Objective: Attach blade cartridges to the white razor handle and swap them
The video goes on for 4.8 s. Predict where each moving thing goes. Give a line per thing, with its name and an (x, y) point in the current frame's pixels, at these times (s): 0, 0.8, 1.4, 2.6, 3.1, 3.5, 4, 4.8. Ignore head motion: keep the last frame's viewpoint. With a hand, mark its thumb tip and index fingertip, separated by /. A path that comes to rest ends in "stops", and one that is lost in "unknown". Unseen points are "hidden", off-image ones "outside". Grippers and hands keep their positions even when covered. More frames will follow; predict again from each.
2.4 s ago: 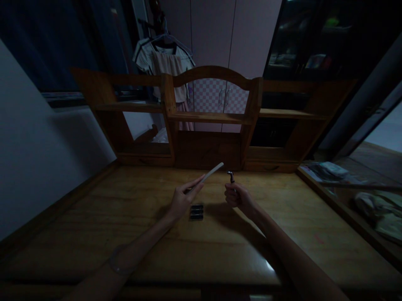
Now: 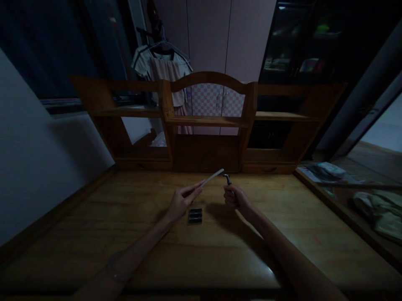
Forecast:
right hand: (225, 187)/(233, 195) (224, 188)/(233, 195) (225, 185)/(232, 195) (222, 187)/(231, 196) (222, 187)/(231, 195) (222, 188)/(227, 197) (230, 188)/(230, 188) (227, 185)/(230, 187)

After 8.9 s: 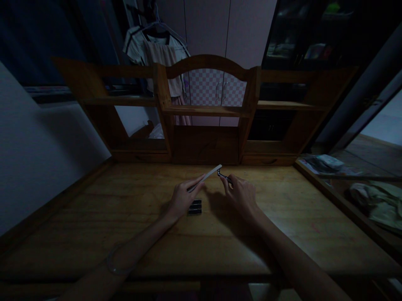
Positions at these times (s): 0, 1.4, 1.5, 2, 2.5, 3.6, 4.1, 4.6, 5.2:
white toothbrush with dark bristles: (205, 177) (207, 178) (206, 178) (206, 178) (208, 179) (197, 169) (204, 175) (197, 171) (197, 169)
left hand: (204, 185)/(205, 175) (206, 186)/(208, 177) (205, 186)/(207, 176) (205, 185)/(207, 177) (206, 186)/(208, 177) (196, 178)/(194, 169) (200, 182)/(201, 172) (198, 180)/(197, 169) (197, 177)/(196, 169)
right hand: (224, 178)/(228, 183) (227, 177)/(231, 182) (227, 177)/(231, 183) (227, 177)/(230, 183) (228, 176)/(232, 180) (231, 168)/(232, 183) stops

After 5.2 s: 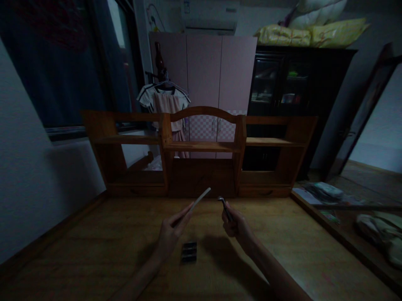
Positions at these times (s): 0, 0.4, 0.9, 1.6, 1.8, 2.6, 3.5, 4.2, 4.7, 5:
white toothbrush with dark bristles: (193, 205) (197, 210) (194, 207) (196, 209) (195, 205) (195, 207) (192, 206) (196, 207) (200, 208) (203, 212)
left hand: (192, 215)/(193, 205) (196, 218)/(198, 207) (195, 216)/(197, 207) (196, 217)/(199, 208) (196, 216)/(199, 207) (196, 217)/(198, 208) (194, 217)/(196, 207) (196, 218)/(197, 208) (196, 219)/(197, 209) (197, 222)/(197, 209)

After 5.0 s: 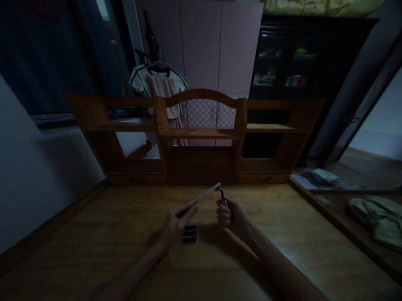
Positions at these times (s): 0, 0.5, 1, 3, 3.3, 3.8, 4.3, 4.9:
white toothbrush with dark bristles: (199, 199) (195, 198) (194, 198) (164, 235) (158, 219) stops
silver and black razor handle: (224, 200) (223, 202) (225, 199) (237, 195) (235, 194) (228, 196) stops
pack of dark blade cartridges: (189, 234) (189, 234) (189, 234) (189, 234) (189, 234) (189, 234) (192, 230) (196, 220)
left hand: (196, 208)/(196, 195) (195, 204)/(196, 194) (195, 205)/(197, 194) (166, 218)/(160, 221) (176, 195)/(177, 195) (196, 226)/(197, 222) (191, 242)/(193, 232) (197, 228)/(196, 224)
right hand: (222, 195)/(229, 210) (220, 197)/(228, 211) (222, 197)/(230, 210) (236, 192)/(239, 203) (234, 192)/(236, 203) (228, 193)/(232, 205) stops

